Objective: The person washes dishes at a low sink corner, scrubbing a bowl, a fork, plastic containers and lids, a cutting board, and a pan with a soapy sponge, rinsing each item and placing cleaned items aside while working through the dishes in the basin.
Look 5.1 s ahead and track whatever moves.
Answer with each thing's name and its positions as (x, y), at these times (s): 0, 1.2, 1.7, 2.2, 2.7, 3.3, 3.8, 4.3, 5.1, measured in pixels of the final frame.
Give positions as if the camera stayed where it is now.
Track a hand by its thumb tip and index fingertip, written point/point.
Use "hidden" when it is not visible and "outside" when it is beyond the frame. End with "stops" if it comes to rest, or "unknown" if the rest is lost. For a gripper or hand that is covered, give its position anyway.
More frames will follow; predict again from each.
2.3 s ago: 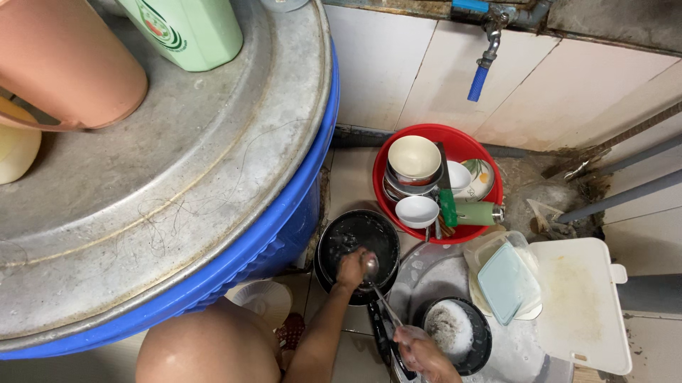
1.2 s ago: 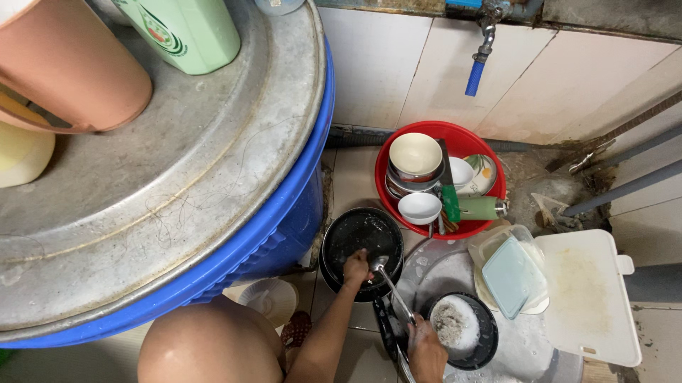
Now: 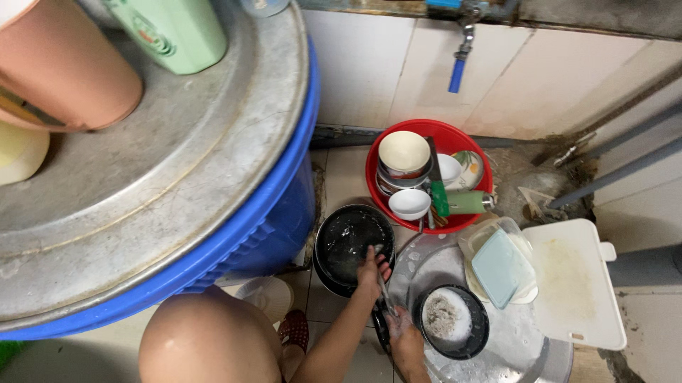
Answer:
metal ladle: (386, 294) (433, 305) (435, 336) (427, 306) (434, 305) (443, 327) (455, 341) (442, 280) (441, 206)
white soapy mesh sponge: (443, 315) (462, 295) (475, 305) (456, 307) (456, 303) (456, 303) (449, 306) (448, 312) (451, 256)
left hand: (378, 243)/(381, 249) (440, 306)/(441, 304) (475, 322)/(478, 336) (434, 314)/(433, 309) (439, 316)/(435, 313) (469, 329)/(468, 339) (468, 286)/(480, 288) (445, 232)/(449, 231) (427, 232)/(433, 231)
right hand: (390, 317)/(397, 307) (454, 299)/(451, 286) (484, 302)/(481, 301) (448, 310)/(456, 295) (456, 313)/(455, 293) (457, 294)/(450, 291) (440, 304)/(439, 299) (438, 310)/(437, 303) (448, 253)/(453, 244)

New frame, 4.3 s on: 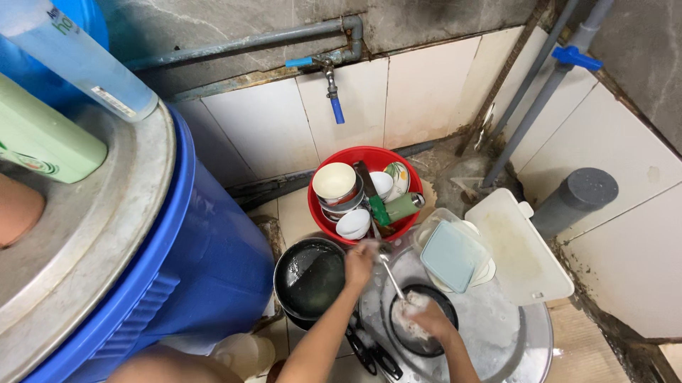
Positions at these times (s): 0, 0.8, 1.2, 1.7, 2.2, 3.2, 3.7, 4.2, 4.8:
metal ladle: (394, 283) (380, 218) (381, 199) stops
white soapy mesh sponge: (410, 312) (398, 260) (439, 261) (393, 279) (377, 290) (409, 274) (405, 279) (406, 279) (379, 288)
light blue plastic lid: (451, 255) (451, 255) (453, 249) (414, 257) (388, 258) (407, 305) (414, 316) (409, 312) (399, 320)
left hand: (374, 238)/(378, 236) (371, 244)/(376, 241) (403, 266)/(409, 265) (396, 244)/(419, 248) (355, 253)/(388, 256) (386, 296)/(381, 281) (393, 307)/(397, 288) (394, 306)/(399, 285) (387, 312)/(392, 292)
right hand: (401, 313)/(401, 307) (395, 257)/(399, 247) (434, 275)/(443, 251) (384, 295)/(384, 278) (365, 309)/(362, 291) (402, 270)/(406, 264) (394, 279)/(396, 272) (397, 278)/(401, 268) (375, 290)/(379, 283)

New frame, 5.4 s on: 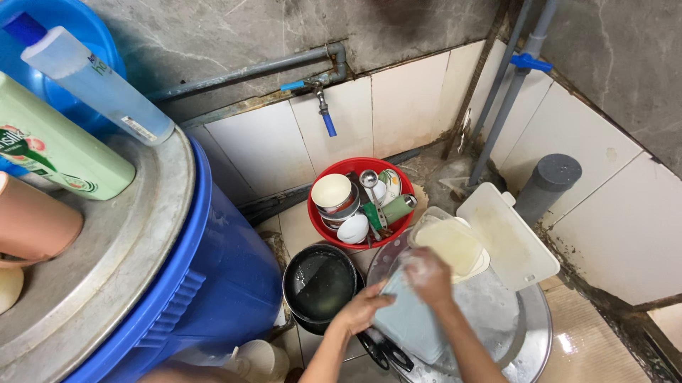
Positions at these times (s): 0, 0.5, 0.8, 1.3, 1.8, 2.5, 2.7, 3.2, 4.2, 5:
white soapy mesh sponge: (417, 264) (433, 267) (402, 284) (382, 281) (403, 286) (430, 272) (438, 284) (427, 307) (409, 279) (391, 298)
light blue plastic lid: (410, 314) (412, 306) (416, 309) (398, 281) (386, 278) (393, 283) (400, 288) (377, 270) (413, 295) (406, 293)
left hand: (392, 301)/(397, 283) (397, 307)/(402, 284) (388, 311)/(397, 293) (371, 281)/(378, 272) (362, 280)/(369, 272) (361, 277)/(364, 267) (372, 282)/(375, 275) (354, 276)/(354, 269) (381, 279)/(398, 277) (391, 281)/(388, 278)
right hand: (407, 265)/(412, 255) (426, 258)/(425, 254) (394, 277)/(393, 273) (376, 281)/(387, 254) (399, 280)/(412, 266) (423, 255)/(426, 254) (439, 264)/(440, 266) (419, 317)/(425, 287) (410, 277)/(413, 254) (387, 295)/(393, 283)

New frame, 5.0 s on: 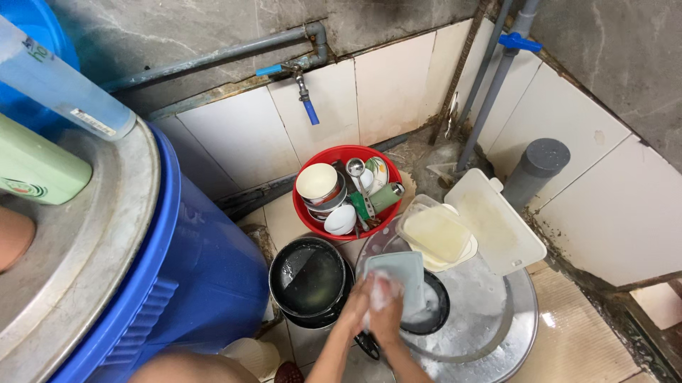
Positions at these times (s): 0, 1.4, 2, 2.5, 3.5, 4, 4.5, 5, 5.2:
white soapy mesh sponge: (379, 290) (436, 275) (436, 279) (420, 274) (475, 274) (399, 280) (379, 284) (396, 276) (442, 267)
light blue plastic lid: (394, 285) (408, 298) (405, 294) (409, 293) (409, 298) (409, 287) (406, 292) (401, 304) (404, 305)
left hand: (379, 274)/(376, 270) (394, 290)/(389, 272) (386, 284)/(387, 273) (392, 287)/(396, 279) (379, 283)/(390, 274) (378, 280)/(388, 276) (375, 298)/(378, 281) (384, 290)/(386, 283) (391, 290)/(391, 292)
right hand: (376, 287)/(382, 275) (431, 262)/(435, 259) (429, 270)/(430, 269) (413, 269)/(415, 263) (467, 262)/(475, 262) (385, 276)/(389, 264) (374, 278)/(373, 273) (390, 271)/(390, 266) (435, 252)/(434, 257)

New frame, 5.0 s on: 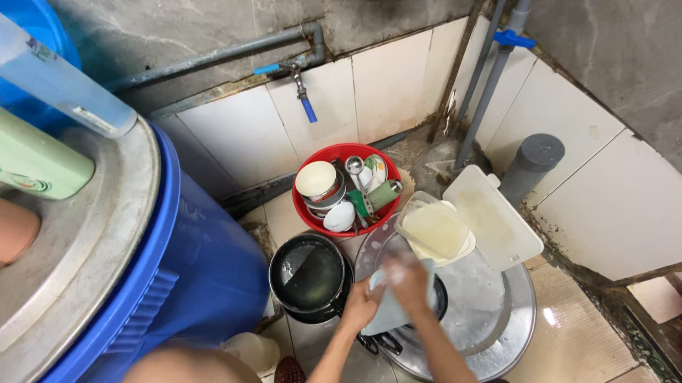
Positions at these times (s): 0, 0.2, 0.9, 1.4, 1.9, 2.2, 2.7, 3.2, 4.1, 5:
white soapy mesh sponge: (393, 271) (440, 262) (434, 266) (390, 265) (392, 272) (420, 269) (385, 275) (416, 265) (385, 271) (364, 291)
light blue plastic lid: (399, 298) (401, 299) (398, 286) (383, 310) (380, 306) (394, 307) (406, 301) (396, 302) (394, 281) (380, 267)
left hand: (381, 284)/(384, 277) (388, 284)/(388, 287) (371, 281)/(378, 284) (379, 284)/(383, 277) (378, 292)/(379, 280) (388, 294)/(389, 291) (387, 298)/(388, 295) (388, 291)/(389, 288) (367, 271)/(378, 269) (333, 257)/(354, 261)
right hand: (388, 266)/(387, 261) (433, 247)/(431, 252) (433, 243)/(429, 251) (383, 271)/(384, 262) (382, 269)/(387, 258) (413, 260)/(413, 256) (379, 273)/(382, 269) (407, 255)/(410, 255) (374, 271)/(375, 261) (343, 296)/(341, 289)

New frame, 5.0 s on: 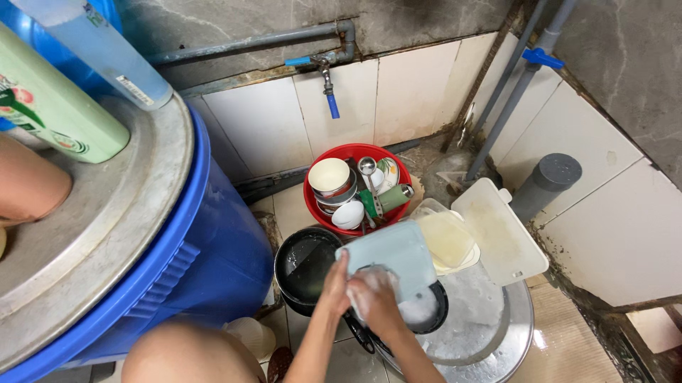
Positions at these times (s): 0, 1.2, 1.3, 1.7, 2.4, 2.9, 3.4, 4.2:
white soapy mesh sponge: (372, 287) (439, 257) (436, 258) (387, 281) (448, 256) (429, 250) (439, 267) (457, 273)
light blue plastic lid: (388, 267) (390, 257) (393, 260) (407, 261) (411, 290) (399, 277) (396, 270) (424, 282)
left hand: (342, 252)/(361, 258) (363, 262)/(374, 258) (368, 268)/(376, 263) (379, 273)/(385, 265) (394, 295)/(399, 283) (380, 279)/(385, 269) (372, 265)/(377, 259) (403, 280)/(409, 278)
right hand: (351, 290)/(349, 283) (447, 241)/(450, 242) (454, 239)/(449, 238) (380, 279)/(385, 264) (438, 246)/(445, 247) (422, 244)/(422, 238) (436, 257)/(438, 259) (458, 260)/(461, 261)

